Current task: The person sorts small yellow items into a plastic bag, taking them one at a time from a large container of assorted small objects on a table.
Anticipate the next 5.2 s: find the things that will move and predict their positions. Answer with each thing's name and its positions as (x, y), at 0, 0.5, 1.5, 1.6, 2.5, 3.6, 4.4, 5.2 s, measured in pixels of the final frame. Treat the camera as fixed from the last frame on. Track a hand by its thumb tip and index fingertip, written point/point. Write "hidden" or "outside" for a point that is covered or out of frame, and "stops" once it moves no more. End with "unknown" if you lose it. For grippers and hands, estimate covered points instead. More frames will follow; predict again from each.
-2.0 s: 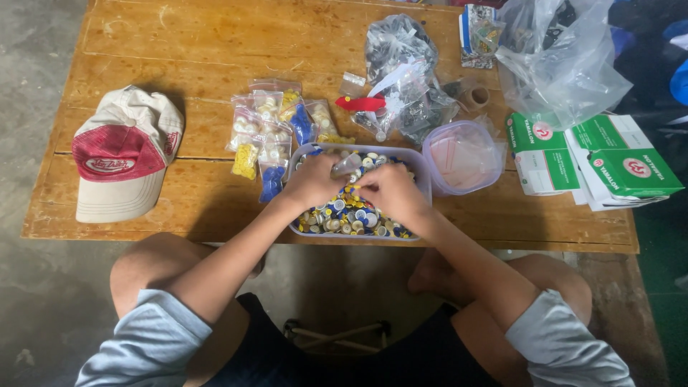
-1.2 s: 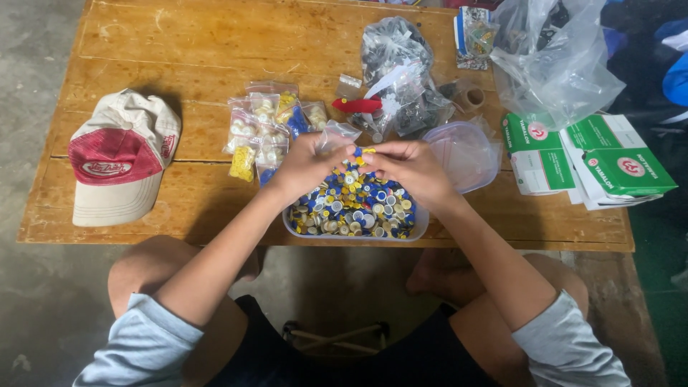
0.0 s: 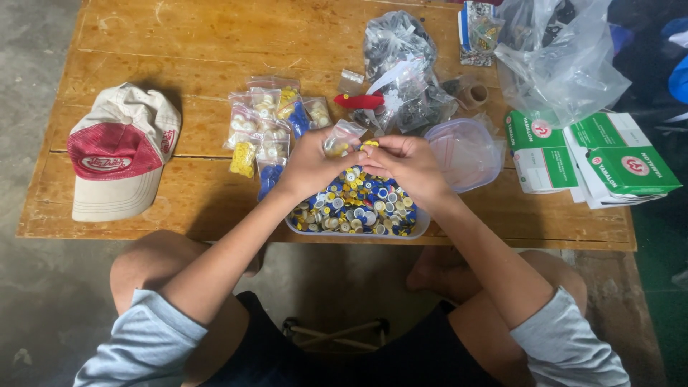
small clear zip bag of yellow buttons: (342, 141) (343, 143) (346, 162) (347, 165) (350, 171) (329, 164) (337, 163) (344, 165)
small yellow button: (370, 144) (372, 146) (361, 154) (357, 160) hidden hidden hidden hidden
left hand: (363, 153)/(361, 144) (357, 153)/(357, 140) (363, 174)/(348, 169) (369, 178)/(353, 171) (373, 183)/(365, 184) (327, 173)/(319, 164) (340, 175)/(335, 166) (346, 170)/(343, 162)
right hand: (361, 150)/(359, 145) (366, 153)/(363, 146) (364, 161)/(355, 152) (362, 163)/(350, 154) (373, 162)/(352, 159) (382, 192)/(391, 168) (399, 151)/(386, 137) (386, 172)/(377, 144)

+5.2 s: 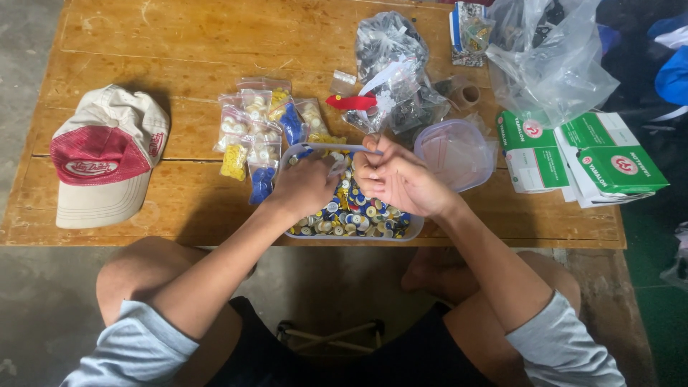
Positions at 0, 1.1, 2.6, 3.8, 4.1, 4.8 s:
small clear zip bag of yellow buttons: (337, 167) (329, 165) (328, 163) (323, 171) stops
left hand: (338, 172)/(336, 164) (335, 175)/(322, 178) (334, 172)/(320, 175) (333, 149)/(324, 161) (331, 148)/(322, 160) (334, 143)/(322, 156)
right hand: (379, 175)/(369, 147) (377, 195)/(383, 174) (367, 168)/(368, 166) (358, 190)/(365, 166) (357, 196)/(360, 178) (361, 181)/(368, 166)

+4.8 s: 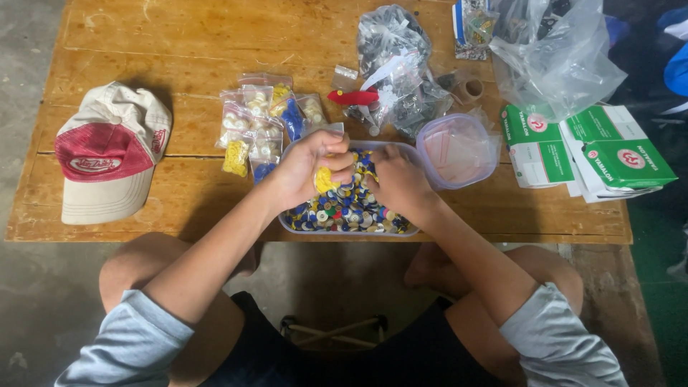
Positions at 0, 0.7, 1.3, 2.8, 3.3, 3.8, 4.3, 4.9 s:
small clear zip bag of yellow buttons: (327, 164) (342, 161) (331, 172) (335, 173) (345, 182) (341, 185) (336, 163) (332, 169)
left hand: (339, 140)/(327, 153) (346, 163)/(350, 168) (335, 179)/(326, 162) (336, 180)/(336, 182) (338, 190)/(351, 171) (330, 190)/(339, 179) (348, 163)/(354, 159) (343, 170)/(338, 172)
right hand: (367, 178)/(373, 163) (351, 178)/(356, 164) (370, 192)/(376, 179) (382, 177)/(379, 167) (378, 177)/(376, 170) (365, 174)/(360, 171) (357, 168)/(350, 156) (366, 159)/(351, 150)

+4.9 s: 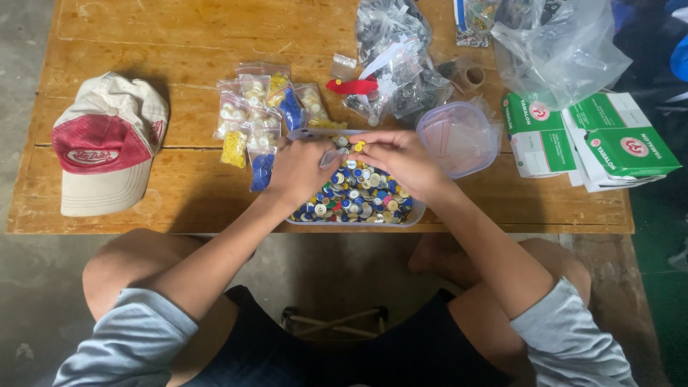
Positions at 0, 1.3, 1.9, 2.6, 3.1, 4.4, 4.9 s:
small clear zip bag of yellow buttons: (328, 158) (326, 144) (322, 171) (322, 158) (323, 159) (323, 160) (328, 173)
left hand: (339, 159)/(334, 161) (350, 147)/(331, 132) (334, 177)/(317, 170) (339, 159)/(342, 156) (341, 165)/(342, 154) (337, 161)/(339, 155) (335, 180)/(338, 175)
right hand: (362, 148)/(347, 138) (370, 158)/(367, 151) (359, 179)/(360, 167) (354, 166)/(351, 154) (348, 173)/(340, 162) (355, 168)/(360, 165) (357, 171)/(367, 174)

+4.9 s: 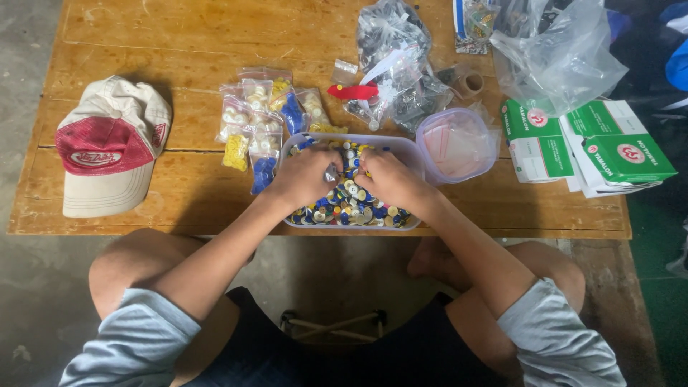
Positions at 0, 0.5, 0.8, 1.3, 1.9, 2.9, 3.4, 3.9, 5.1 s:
small clear zip bag of yellow buttons: (331, 173) (332, 175) (329, 173) (323, 163) (336, 191) (324, 152) (334, 157) (337, 155) (332, 155)
small yellow button: hidden hidden hidden (348, 170) hidden (349, 146) (342, 154) hidden hidden
left hand: (338, 180)/(341, 175) (333, 180)/(338, 181) (327, 173)/(333, 180) (324, 167)/(330, 162) (338, 195)/(344, 192) (345, 153)/(348, 146) (349, 167)/(349, 118) (357, 163)/(352, 140) (340, 163)/(329, 150)
right hand: (360, 171)/(369, 174) (361, 176)/(360, 166) (354, 174)/(354, 172) (348, 177)/(350, 169) (357, 171)/(350, 167) (350, 157)/(346, 146) (347, 153)/(338, 146) (346, 155)/(348, 155) (355, 171)/(360, 161)

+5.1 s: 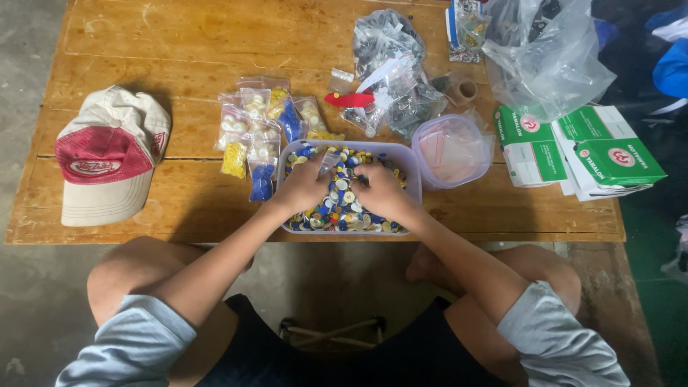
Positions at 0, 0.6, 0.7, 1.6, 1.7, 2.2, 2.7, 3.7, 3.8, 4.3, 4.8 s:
small yellow button: hidden (355, 168) (355, 168) (348, 170) (347, 171) (341, 173) (343, 168) (348, 158) (350, 157) (347, 157) hidden
left hand: (336, 171)/(325, 158) (341, 164)/(335, 155) (338, 165)/(334, 158) (337, 163)/(338, 161) (339, 165)/(340, 158) (339, 165)/(340, 160) (342, 174)/(348, 162) (334, 159)/(339, 158) (337, 162)/(341, 156) (336, 160)/(346, 155) (340, 162)/(351, 153)
right hand: (351, 178)/(356, 169) (354, 172)/(352, 159) (355, 173)/(350, 163) (346, 172)/(342, 164) (348, 171)/(341, 164) (343, 174)/(337, 166) (346, 165)/(343, 161) (350, 153)/(343, 154) (354, 153)/(347, 155) (351, 158)/(340, 157) (347, 158)/(342, 156)

